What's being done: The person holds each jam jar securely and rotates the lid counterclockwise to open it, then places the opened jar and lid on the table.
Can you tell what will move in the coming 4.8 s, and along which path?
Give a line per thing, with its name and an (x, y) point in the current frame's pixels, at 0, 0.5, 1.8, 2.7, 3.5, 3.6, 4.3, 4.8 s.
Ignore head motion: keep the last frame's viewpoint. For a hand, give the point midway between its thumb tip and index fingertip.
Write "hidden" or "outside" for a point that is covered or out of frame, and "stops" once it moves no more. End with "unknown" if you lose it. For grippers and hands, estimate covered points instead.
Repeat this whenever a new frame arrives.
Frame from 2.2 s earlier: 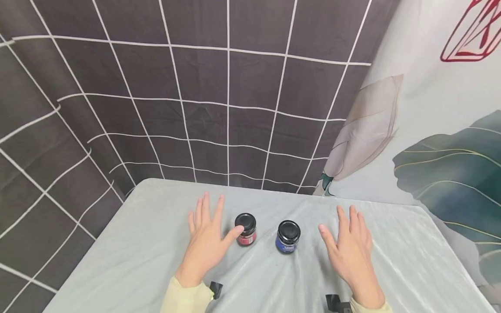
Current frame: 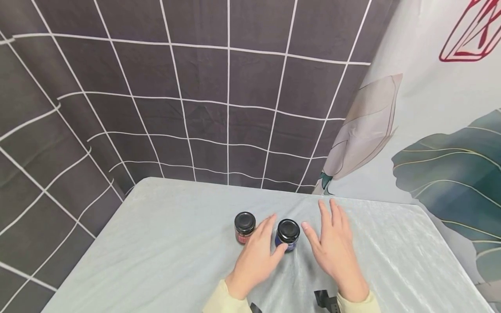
black jar lid: (288, 230) (288, 230) (287, 230) (287, 231) (291, 224) (292, 224) (299, 226) (303, 226)
left hand: (283, 229) (286, 231) (289, 234) (289, 235) (290, 229) (290, 228) (296, 231) (300, 232)
right hand: (316, 213) (307, 214) (288, 224) (288, 228) (292, 221) (293, 220) (298, 219) (305, 219)

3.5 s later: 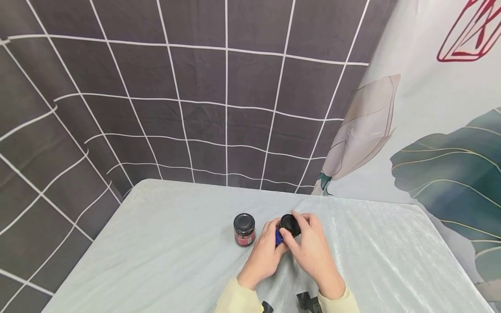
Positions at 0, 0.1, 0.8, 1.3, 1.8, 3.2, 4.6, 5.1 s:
jam jar with blue label: (284, 235) (284, 235) (289, 235) (291, 235) (292, 237) (294, 243) stops
black jar lid: (290, 225) (291, 225) (299, 228) (302, 227) (303, 228) (302, 232) stops
left hand: (289, 230) (290, 229) (296, 232) (300, 233) (301, 236) (302, 246) (306, 246) (303, 242)
right hand: (291, 222) (292, 221) (298, 220) (305, 220) (304, 221) (298, 229) (295, 230) (291, 225)

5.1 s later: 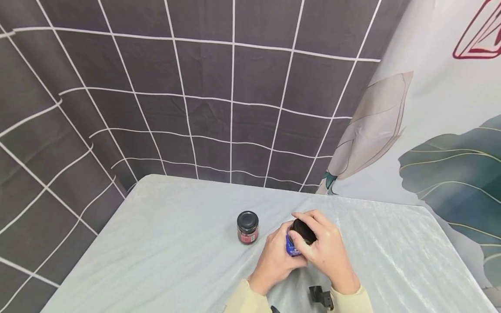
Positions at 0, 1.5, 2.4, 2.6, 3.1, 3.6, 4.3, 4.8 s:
jam jar with blue label: (295, 242) (291, 239) (289, 237) (289, 238) (289, 238) (289, 234) (290, 221) (290, 218)
black jar lid: (304, 231) (298, 227) (297, 226) (298, 226) (297, 224) (311, 214) (326, 212) (322, 222)
left hand: (307, 242) (301, 235) (300, 234) (300, 233) (300, 233) (300, 232) (298, 220) (298, 219)
right hand: (295, 225) (295, 225) (295, 227) (295, 227) (295, 225) (312, 210) (330, 211) (328, 222)

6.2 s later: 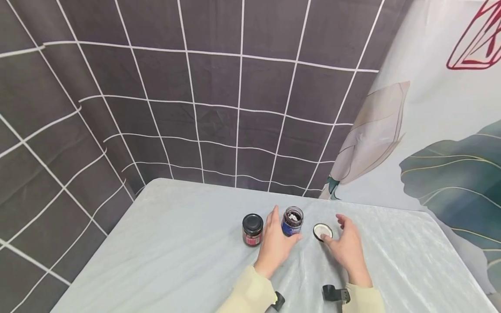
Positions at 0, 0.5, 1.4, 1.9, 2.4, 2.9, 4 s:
left hand: (291, 221) (283, 215) (255, 214) (253, 220) (254, 226) (257, 229) (256, 230)
right hand: (336, 226) (333, 222) (317, 213) (297, 214) (279, 219) (267, 220) (250, 219)

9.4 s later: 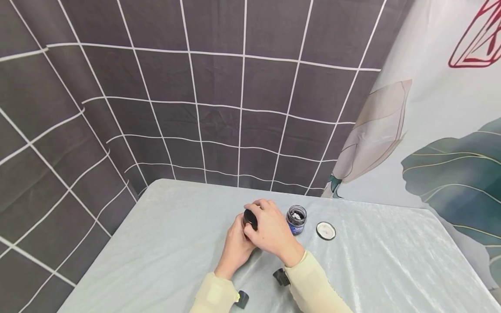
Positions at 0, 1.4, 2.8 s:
jam jar with red label: (247, 228) (243, 221) (240, 219)
black jar lid: (250, 218) (265, 210) (263, 224)
left hand: (259, 224) (250, 220) (246, 218)
right hand: (249, 217) (266, 207) (265, 223)

